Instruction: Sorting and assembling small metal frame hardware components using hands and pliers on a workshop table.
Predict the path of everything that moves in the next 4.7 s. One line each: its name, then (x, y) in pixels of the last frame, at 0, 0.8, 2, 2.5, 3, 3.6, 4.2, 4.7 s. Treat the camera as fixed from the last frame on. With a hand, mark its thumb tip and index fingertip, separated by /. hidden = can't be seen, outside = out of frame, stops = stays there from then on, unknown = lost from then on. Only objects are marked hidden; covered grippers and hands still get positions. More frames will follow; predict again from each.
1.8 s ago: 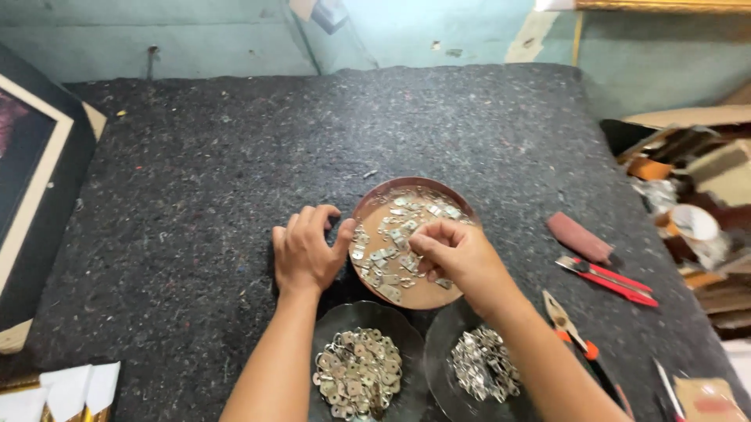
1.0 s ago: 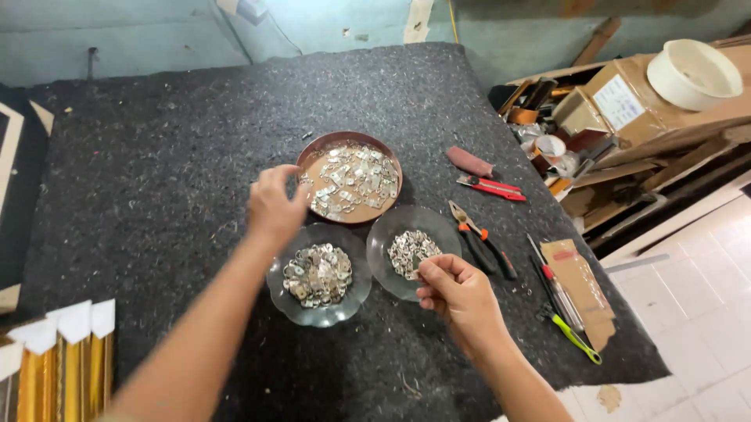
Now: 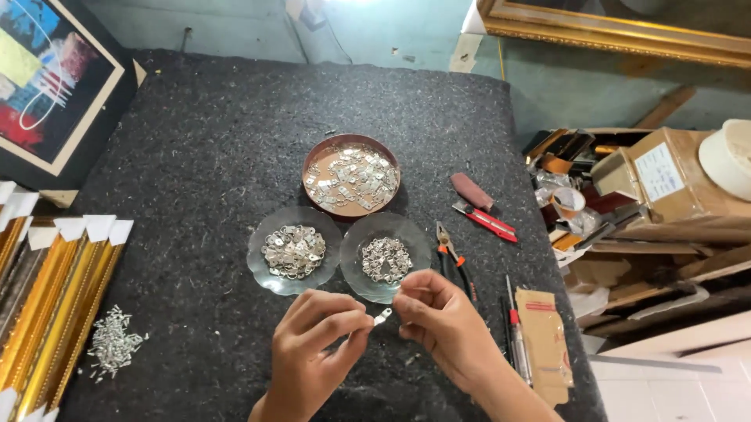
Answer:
small metal hanger plate: (381, 316) (399, 317) (411, 315) (410, 308) (405, 292) (410, 296) (412, 296) (420, 302)
left hand: (370, 318)/(370, 322) (387, 327)/(387, 324) (410, 322)/(405, 324) (414, 318)/(412, 319) (404, 300)/(402, 296) (411, 310)/(407, 306) (407, 307)/(408, 302) (412, 305)/(413, 302)
right hand: (399, 296)/(404, 295) (419, 303)/(411, 293) (419, 298)/(419, 316) (424, 299)/(413, 305) (422, 299)/(405, 284) (421, 299)/(416, 293) (419, 303)/(411, 291) (426, 304)/(426, 298)

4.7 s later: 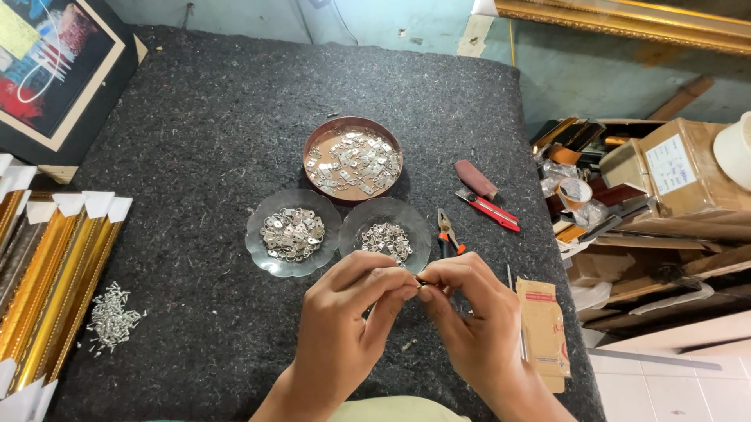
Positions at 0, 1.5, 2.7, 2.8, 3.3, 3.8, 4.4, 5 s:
small metal hanger plate: (419, 284) (417, 291) (409, 279) (409, 278) (391, 272) (399, 288) (396, 286) (363, 274)
left hand: (410, 286)/(412, 283) (413, 291)/(417, 291) (401, 288)/(411, 279) (401, 288)/(411, 275) (389, 278)/(393, 279) (398, 292)/(399, 305) (395, 290)/(393, 304) (359, 280)/(362, 282)
right hand: (425, 287)/(425, 280) (423, 291)/(429, 299) (409, 286)/(420, 291) (404, 287)/(413, 288) (418, 282)/(411, 276) (409, 282)/(410, 297) (405, 287)/(414, 303) (448, 277)/(456, 258)

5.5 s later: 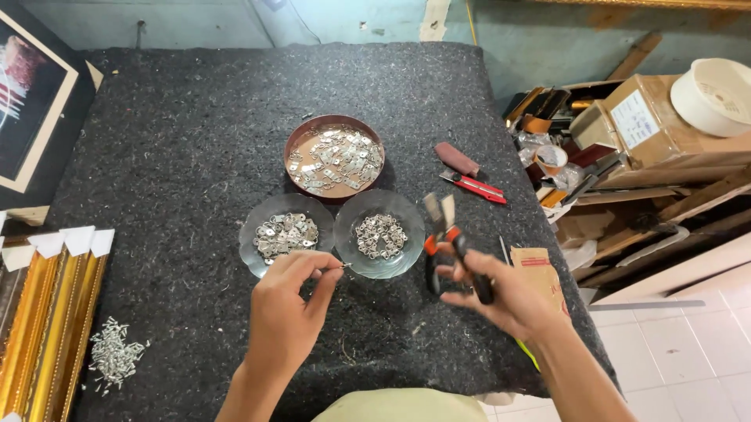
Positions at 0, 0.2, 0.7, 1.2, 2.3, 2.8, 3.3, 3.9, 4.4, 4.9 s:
pliers with orange and black handles: (446, 240) (420, 280) (392, 314) (402, 312) (409, 316) (407, 315) (416, 311) (441, 221) (442, 208) (438, 207)
small metal hanger plate: (345, 265) (349, 259) (344, 241) (357, 233) (365, 246) (359, 242) (364, 246) (347, 252) (356, 262) (365, 250)
left hand: (338, 271)/(339, 269) (338, 258)/(343, 254) (334, 241)/(340, 239) (348, 237)/(355, 232) (356, 244)/(366, 239) (351, 241)/(359, 238) (357, 242)/(362, 240) (347, 259)/(345, 266) (354, 265)/(356, 274) (367, 250)/(365, 262)
right hand: (463, 259)/(451, 270) (444, 284)/(404, 285) (420, 316)/(430, 346) (421, 311)/(388, 333) (420, 336)/(396, 365) (419, 330)/(401, 344) (422, 330)/(456, 345) (444, 248)/(444, 248) (435, 236)/(449, 216) (434, 235)/(449, 217)

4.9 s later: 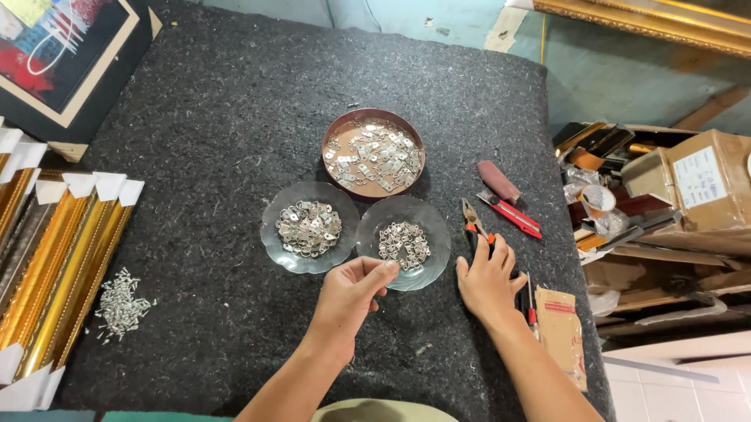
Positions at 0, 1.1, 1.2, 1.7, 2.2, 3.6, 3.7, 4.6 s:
left hand: (397, 266)/(392, 277) (335, 231)/(339, 212) (302, 222)/(298, 205) (257, 204)/(263, 188) (260, 204)/(263, 184) (261, 196)/(264, 180) (256, 191)/(265, 178) (249, 122)/(286, 152)
right hand: (463, 257)/(481, 241) (463, 260)/(481, 240) (463, 260)/(481, 240) (461, 259)/(475, 240) (462, 258)/(474, 240) (478, 248)/(478, 239) (494, 247)/(491, 238) (375, 160)/(376, 159)

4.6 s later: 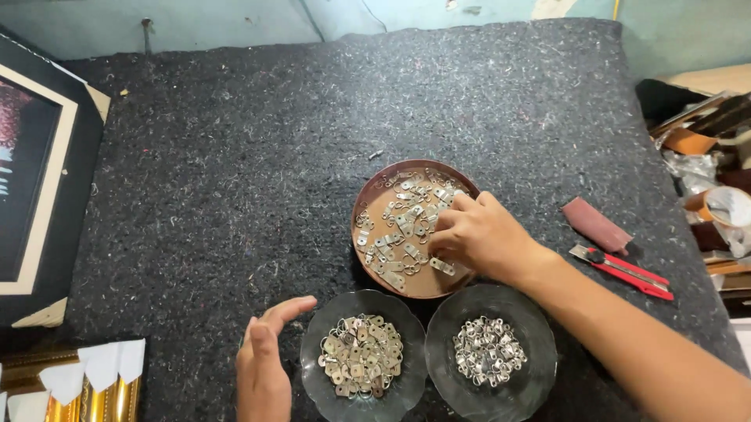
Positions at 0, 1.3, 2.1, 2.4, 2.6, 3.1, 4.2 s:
small metal hanger plate: hidden (424, 239) (484, 316) (513, 365) (525, 401) outside outside
small metal D-ring: hidden hidden (406, 261) (491, 369) (508, 421) outside outside
left hand: (254, 322)/(314, 303) (378, 226)/(376, 221) (400, 272)/(405, 268) (486, 365)/(479, 359) outside/(509, 412) outside outside
right hand: (431, 258)/(432, 255) (438, 256)/(432, 250) (490, 313)/(481, 306) (520, 373)/(510, 357) (537, 415)/(526, 394) outside outside

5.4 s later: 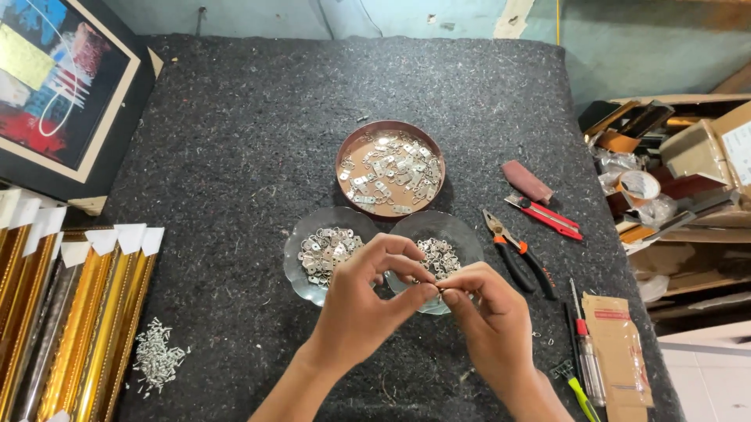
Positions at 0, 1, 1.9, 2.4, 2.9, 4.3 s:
small metal hanger plate: (438, 287) (457, 285) (454, 295) (456, 289) stops
left hand: (438, 294)/(423, 264) (443, 299)/(451, 267) (449, 291)/(416, 274) (448, 287)/(408, 271) (455, 290)/(421, 277) (455, 292)/(429, 272)
right hand: (446, 291)/(441, 292) (463, 291)/(457, 285) (460, 301)/(461, 301) (464, 301)/(466, 284) (476, 290)/(467, 284) (474, 297)/(465, 291)

